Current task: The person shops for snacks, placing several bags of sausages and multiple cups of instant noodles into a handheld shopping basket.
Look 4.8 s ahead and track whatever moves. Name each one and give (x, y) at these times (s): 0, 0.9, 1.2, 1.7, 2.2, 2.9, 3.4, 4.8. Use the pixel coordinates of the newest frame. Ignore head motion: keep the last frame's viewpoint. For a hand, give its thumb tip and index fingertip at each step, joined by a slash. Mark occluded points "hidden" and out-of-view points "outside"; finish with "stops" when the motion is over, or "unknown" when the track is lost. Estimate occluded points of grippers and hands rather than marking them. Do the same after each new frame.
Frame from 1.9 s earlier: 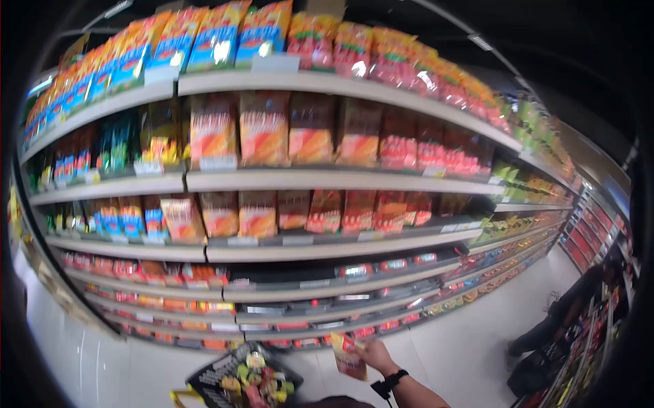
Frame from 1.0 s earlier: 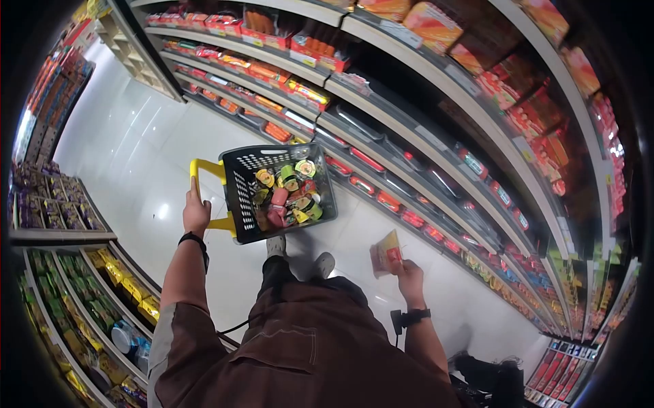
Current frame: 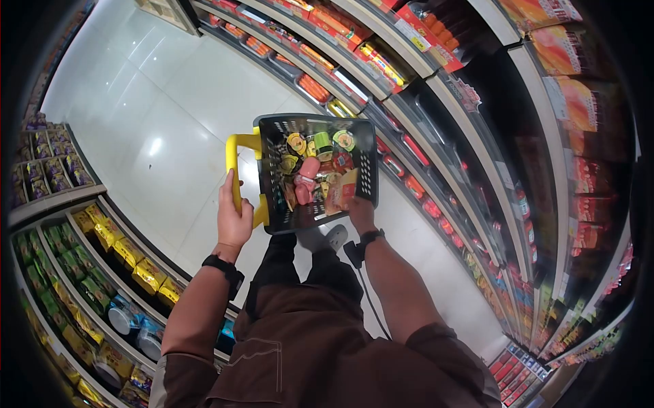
black shopping basket with yellow handle: (315, 171) (329, 163) (334, 166) (343, 186) (345, 199) (339, 198) stops
yellow and orange sausage bag: (342, 192) (338, 206) (332, 195) stops
left hand: (243, 202)/(231, 171) (245, 198)/(234, 166) (247, 196)/(237, 164) (247, 199)/(240, 162) (248, 201)/(241, 163) (246, 190)/(240, 158) (250, 184)/(248, 169) (247, 198)/(238, 192)
right hand: (348, 199)/(349, 202) (346, 200)/(340, 205) (336, 204)/(331, 210) (375, 247)/(375, 238) (379, 276)/(377, 265) (381, 280)/(382, 269) (530, 358)/(535, 356) outside

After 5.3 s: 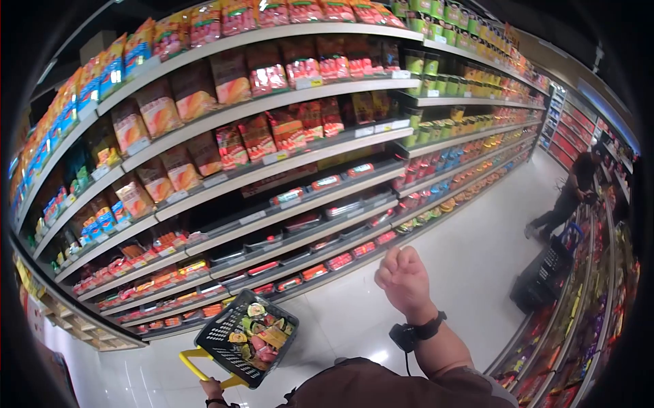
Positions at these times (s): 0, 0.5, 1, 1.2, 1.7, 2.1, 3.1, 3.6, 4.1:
black shopping basket with yellow handle: (247, 338) (243, 344) (235, 351) (233, 355) (237, 359) (244, 369) (253, 393) (253, 400) (243, 391)
left hand: (209, 377)/(206, 377) (218, 381)/(216, 381) (222, 381)/(222, 379) (227, 383)/(227, 380) (233, 387)/(236, 385) (250, 397)/(252, 396) outside outside outside
right hand: (394, 279)/(404, 267) (325, 341)/(333, 334) (326, 390)/(331, 391) (331, 392)/(336, 393) (366, 383)/(369, 384) (425, 370)/(429, 370) (437, 352)/(440, 350) (431, 358)/(432, 356) (415, 358)/(413, 359)

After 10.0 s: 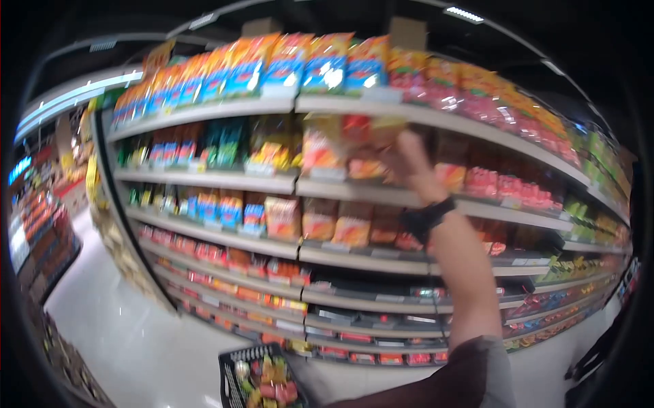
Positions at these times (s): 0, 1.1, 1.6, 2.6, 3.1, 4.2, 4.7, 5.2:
yellow and orange sausage bag: hidden (285, 377) (289, 382) (289, 382) (292, 393) stops

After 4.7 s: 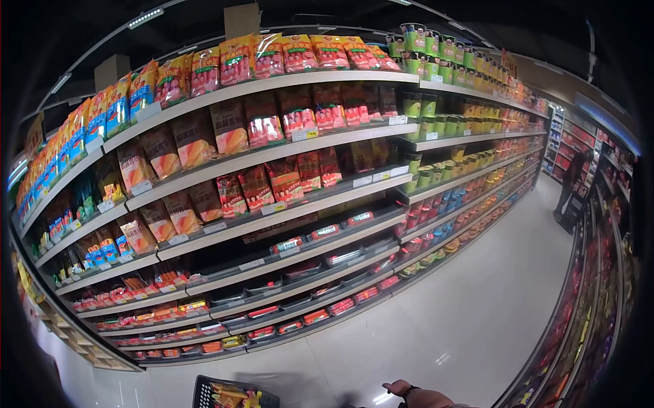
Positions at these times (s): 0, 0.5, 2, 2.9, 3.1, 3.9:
black shopping basket with yellow handle: hidden hidden outside outside (301, 407) (377, 379)

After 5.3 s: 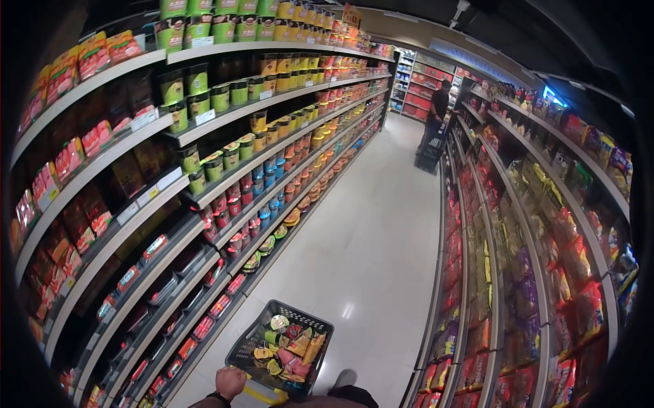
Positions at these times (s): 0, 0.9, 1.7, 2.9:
black shopping basket with yellow handle: (280, 347) (306, 300) (303, 255) (307, 243)
left hand: (243, 374)/(240, 377) (276, 325)/(274, 332) (284, 281)/(283, 285) (294, 277)/(286, 282)
right hand: outside/(392, 407) (424, 321)/(421, 325) (397, 251)/(396, 255) (380, 206)/(380, 209)

